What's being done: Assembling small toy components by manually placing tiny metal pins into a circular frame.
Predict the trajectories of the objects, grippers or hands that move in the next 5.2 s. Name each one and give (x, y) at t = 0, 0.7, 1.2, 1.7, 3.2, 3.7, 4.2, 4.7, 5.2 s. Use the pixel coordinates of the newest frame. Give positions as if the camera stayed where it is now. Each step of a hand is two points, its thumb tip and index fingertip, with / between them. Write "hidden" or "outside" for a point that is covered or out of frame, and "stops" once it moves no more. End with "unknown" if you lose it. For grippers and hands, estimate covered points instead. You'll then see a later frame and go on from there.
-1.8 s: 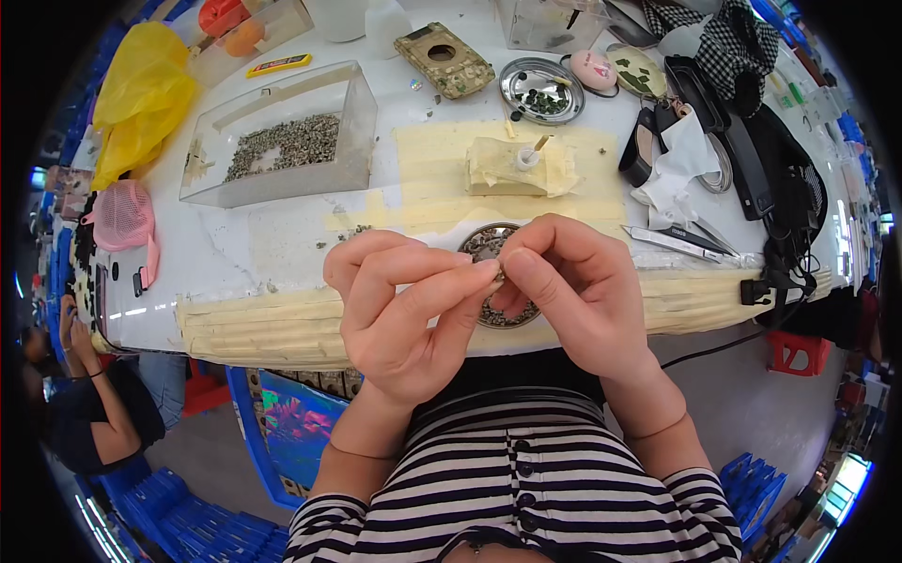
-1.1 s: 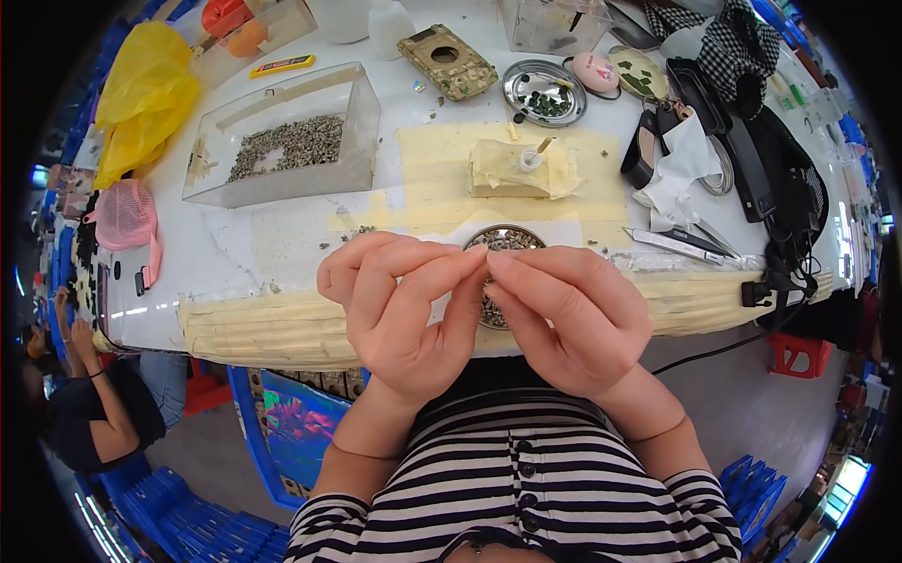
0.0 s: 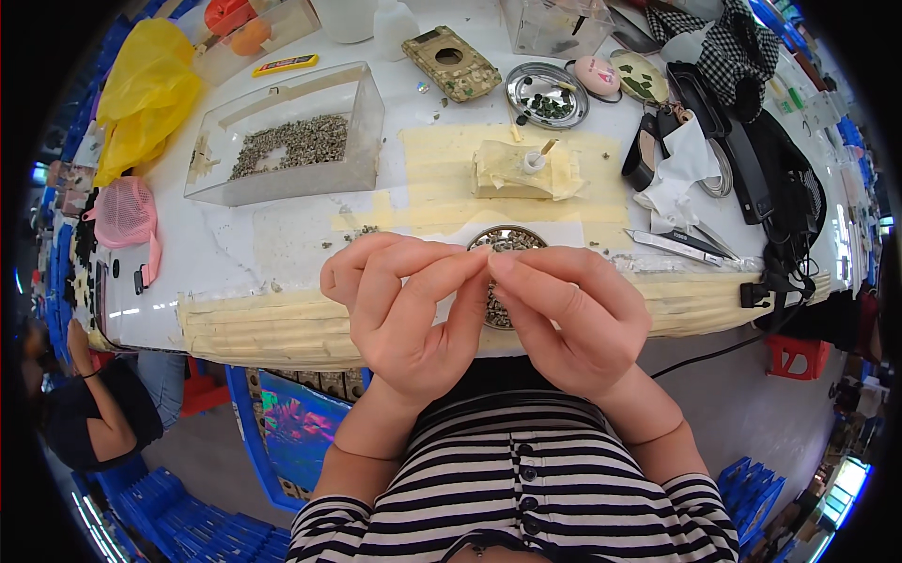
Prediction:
tiny camouflage toy wheel: (489, 255) (502, 271) (497, 266) (510, 276) (492, 260) (503, 269) (494, 262) stops
left hand: (479, 265)/(481, 255) (484, 277)/(491, 262) (487, 271)/(489, 256) (494, 286)/(500, 267) (483, 271)/(485, 256) (492, 276)/(493, 257) (484, 270)/(485, 256) (485, 270)/(487, 255) unknown
right hand: (501, 281)/(498, 255) (510, 284)/(497, 259) (503, 278)/(511, 253) (518, 270)/(508, 271) (503, 285)/(505, 258) (501, 286)/(502, 260) (494, 284)/(500, 254) (498, 282)/(510, 256) (490, 287)/(498, 256)

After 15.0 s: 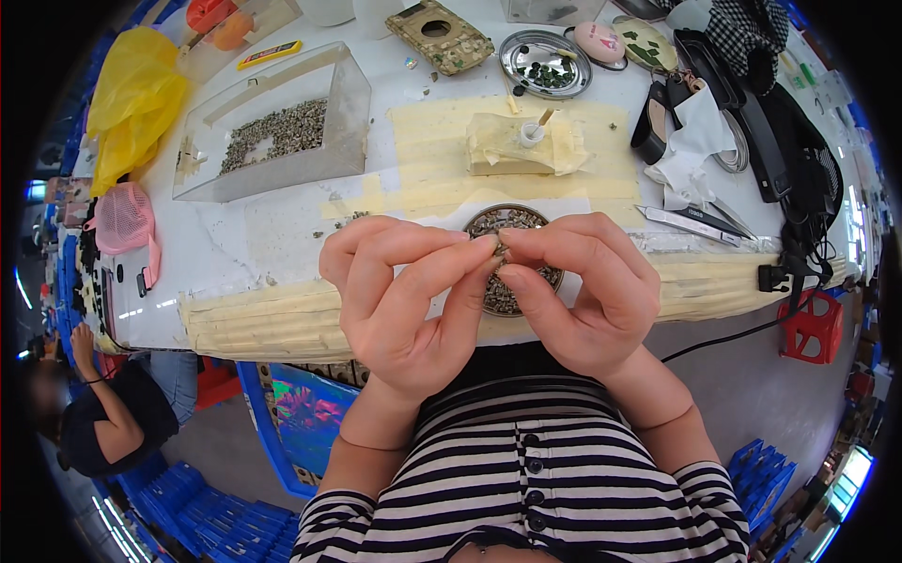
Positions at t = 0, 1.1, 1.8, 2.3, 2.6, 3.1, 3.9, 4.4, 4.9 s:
tiny camouflage toy wheel: (500, 248) (500, 248) (500, 247) (498, 241) (496, 247) (498, 244) (499, 246) (500, 247) (527, 241)
right hand: (497, 270)/(511, 234) (497, 265)/(510, 231) (494, 267)/(511, 234) (498, 271)/(509, 236) (491, 269)/(501, 229) (502, 277)/(510, 236) (502, 274)/(512, 233) (495, 271)/(501, 229) (522, 262)/(532, 227)

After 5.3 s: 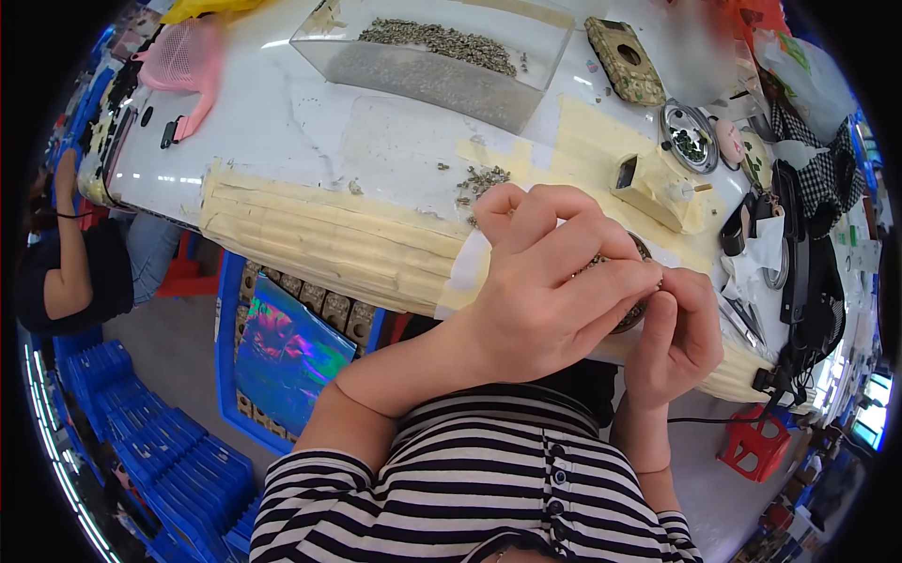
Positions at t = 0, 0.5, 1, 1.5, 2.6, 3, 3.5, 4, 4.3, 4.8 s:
tiny camouflage toy wheel: (443, 166) (443, 166) (443, 166) (455, 167) (630, 280) (627, 278) (624, 277) (623, 263) (626, 278) (626, 273)
left hand: (628, 288)/(652, 273) (615, 301)/(641, 276) (406, 178)/(409, 154) (442, 181)/(444, 164) (615, 286)/(634, 263) (613, 282)/(631, 262) (606, 275)/(627, 259) (598, 265)/(621, 249) (605, 277)/(631, 262) (600, 274)/(623, 257)
right hand: (646, 289)/(653, 272) (659, 291)/(655, 295) (631, 266)/(646, 271) (636, 262)/(644, 259) (629, 279)/(638, 280) (628, 278)/(636, 279) (621, 283)/(635, 278) (622, 285)/(639, 268) (608, 290)/(626, 277) (618, 288)/(645, 276)

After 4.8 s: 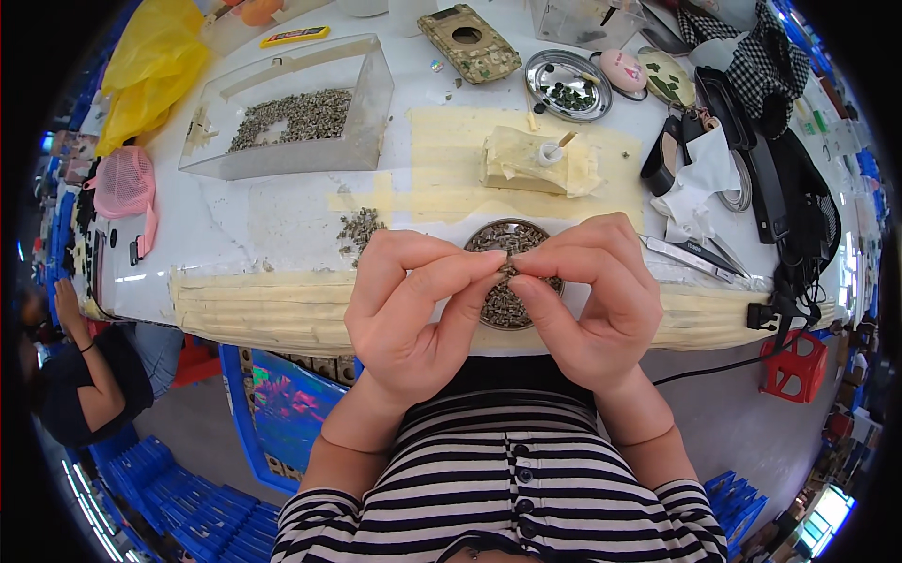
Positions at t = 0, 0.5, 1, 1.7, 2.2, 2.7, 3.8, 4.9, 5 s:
tiny camouflage toy wheel: (509, 263) (511, 274) (508, 258) (520, 273) (519, 262) (513, 250) (361, 239) hidden hidden
left hand: (488, 272)/(492, 251) (497, 279)/(502, 258) (487, 271)/(490, 251) (501, 278)/(505, 261) (499, 272)/(503, 254) (494, 268)/(498, 248) (360, 257)/(352, 241) (332, 250)/(332, 242) (337, 252)/(335, 244)
right hand: (512, 280)/(527, 260) (497, 285)/(511, 264) (514, 280)/(527, 260) (507, 286)/(523, 270) (516, 272)/(525, 253) (526, 260)/(526, 244) stops

